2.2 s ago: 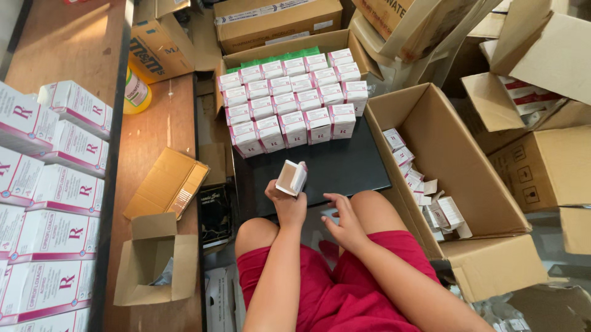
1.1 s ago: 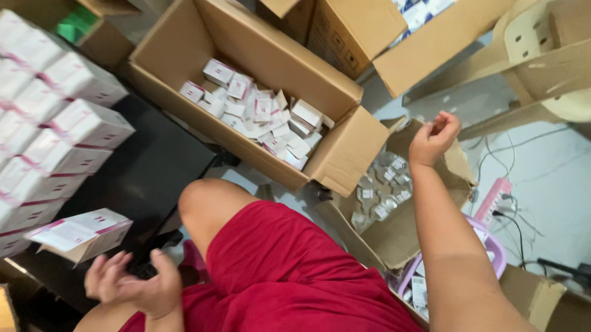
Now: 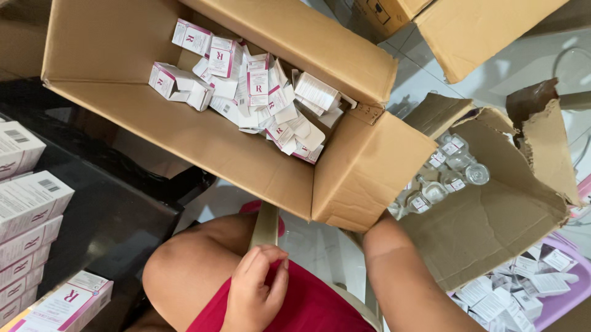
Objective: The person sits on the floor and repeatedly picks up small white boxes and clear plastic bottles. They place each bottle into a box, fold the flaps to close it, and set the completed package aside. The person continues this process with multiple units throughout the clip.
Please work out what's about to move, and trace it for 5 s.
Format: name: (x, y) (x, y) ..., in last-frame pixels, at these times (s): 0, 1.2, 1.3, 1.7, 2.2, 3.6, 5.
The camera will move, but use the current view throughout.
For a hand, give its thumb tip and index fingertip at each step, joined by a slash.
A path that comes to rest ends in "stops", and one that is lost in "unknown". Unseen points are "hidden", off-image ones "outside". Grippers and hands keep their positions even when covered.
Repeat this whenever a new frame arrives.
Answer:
left hand: (285, 264)/(282, 254) outside outside outside outside outside outside
right hand: (337, 162)/(344, 148) (361, 185)/(405, 176) (349, 215)/(403, 205) outside outside/(45, 329) outside outside

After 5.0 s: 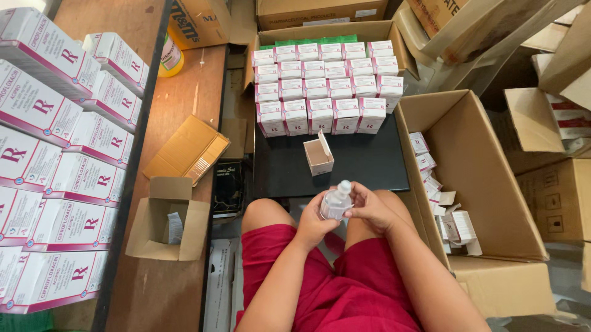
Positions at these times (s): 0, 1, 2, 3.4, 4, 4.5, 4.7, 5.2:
white and pink medicine box: (319, 154) (315, 146) (338, 147) (333, 152) stops
clear plastic bottle: (336, 201) (328, 164) (334, 154) (331, 158) hidden hidden hidden hidden
folded paper leaflet: (333, 211) (324, 175) hidden hidden hidden hidden hidden hidden
left hand: (336, 221)/(333, 193) (335, 169)/(323, 146) (340, 172)/(320, 154) (335, 172)/(323, 153) (333, 174)/(328, 167) (333, 170)/(325, 158) (333, 170)/(327, 157) (328, 163)/(327, 158)
right hand: (344, 215)/(341, 190) (334, 177)/(334, 154) (338, 170)/(343, 143) (340, 159)/(355, 137) (343, 154)/(344, 149) (341, 163)/(342, 158) stops

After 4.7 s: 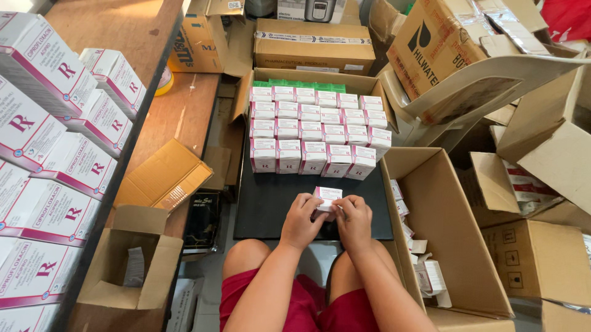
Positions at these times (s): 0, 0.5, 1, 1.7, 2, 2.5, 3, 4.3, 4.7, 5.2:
white and pink medicine box: (327, 200) (326, 201) (329, 201) (385, 168) (388, 163) stops
folded paper leaflet: hidden hidden hidden hidden hidden hidden hidden (124, 238) (277, 233) (389, 248)
left hand: (325, 215)/(321, 202) (321, 207)/(321, 203) (319, 211)/(323, 206) (331, 216)/(331, 208) (322, 196)/(322, 184) (156, 235)/(138, 227) (167, 258)/(154, 252) (135, 234)/(131, 241) (289, 229)/(284, 230) (395, 257)/(390, 241)
right hand: (334, 207)/(336, 203) (335, 208)/(336, 204) (329, 216)/(336, 199) (380, 181)/(387, 156) (346, 191)/(354, 181) (302, 242)/(303, 227) (304, 240)/(307, 227) (296, 240)/(299, 227) (351, 260)/(350, 247) outside

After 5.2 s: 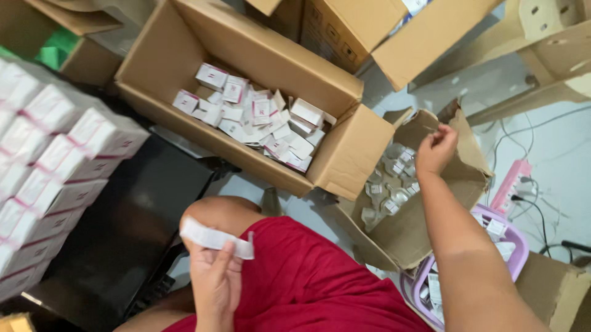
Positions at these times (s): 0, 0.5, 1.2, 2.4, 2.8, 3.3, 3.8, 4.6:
folded paper leaflet: (217, 239) (282, 205) (274, 215) (283, 256) (191, 310) outside (185, 327) (157, 241)
clear plastic bottle: hidden hidden hidden (308, 182) (235, 319) outside outside (143, 246)
left hand: (229, 242)/(214, 226) (285, 224)/(282, 217) (279, 235)/(277, 225) (288, 271)/(266, 237) outside/(205, 292) outside/(150, 298) (176, 320)/(146, 290) (165, 243)/(128, 244)
right hand: (427, 137)/(436, 128) (376, 193)/(388, 177) (356, 178)/(361, 161) (305, 201)/(324, 177) outside/(250, 324) outside outside/(156, 302) (206, 176)/(197, 164)

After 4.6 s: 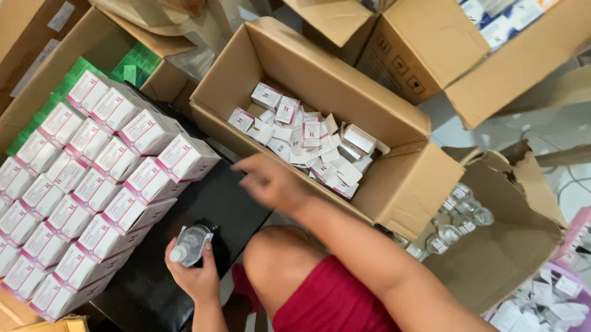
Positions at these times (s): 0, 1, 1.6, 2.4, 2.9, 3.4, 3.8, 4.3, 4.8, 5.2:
folded paper leaflet: (203, 242) (202, 244) (210, 267) stops
clear plastic bottle: (190, 245) (187, 246) (195, 258) stops
white and pink medicine box: hidden (311, 101) (377, 160) outside outside outside outside outside outside outside
left hand: (208, 244)/(175, 240) (213, 244)/(160, 253) (219, 260)/(147, 279) outside outside outside outside outside outside outside
right hand: (256, 183)/(250, 170) (329, 122)/(328, 106) (393, 160)/(421, 151) outside outside outside outside outside outside outside

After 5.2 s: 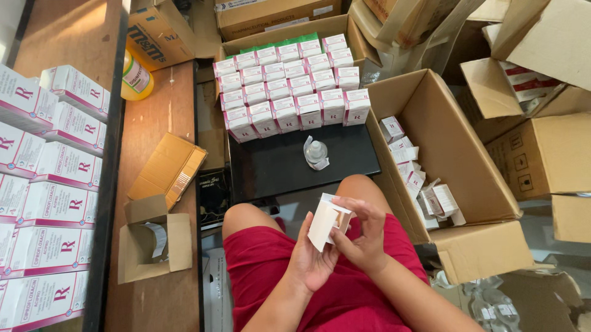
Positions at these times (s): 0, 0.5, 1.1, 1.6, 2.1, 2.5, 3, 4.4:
white and pink medicine box: (330, 222) (346, 208) (342, 245) (341, 253) (344, 251) (342, 245) (333, 226) (331, 233)
left hand: (307, 216)/(333, 216) (351, 250)/(316, 215) (333, 254)/(326, 224) (329, 243)/(307, 198) (341, 249)/(326, 208) (344, 250)/(324, 205) (342, 242)/(330, 208) (313, 221)/(305, 203)
right hand: (334, 228)/(354, 206) (363, 197)/(364, 195) (352, 223)/(358, 183) (344, 219)/(341, 212) (358, 222)/(351, 220) (363, 205)/(362, 207) (359, 200)/(357, 197) (336, 223)/(335, 194)

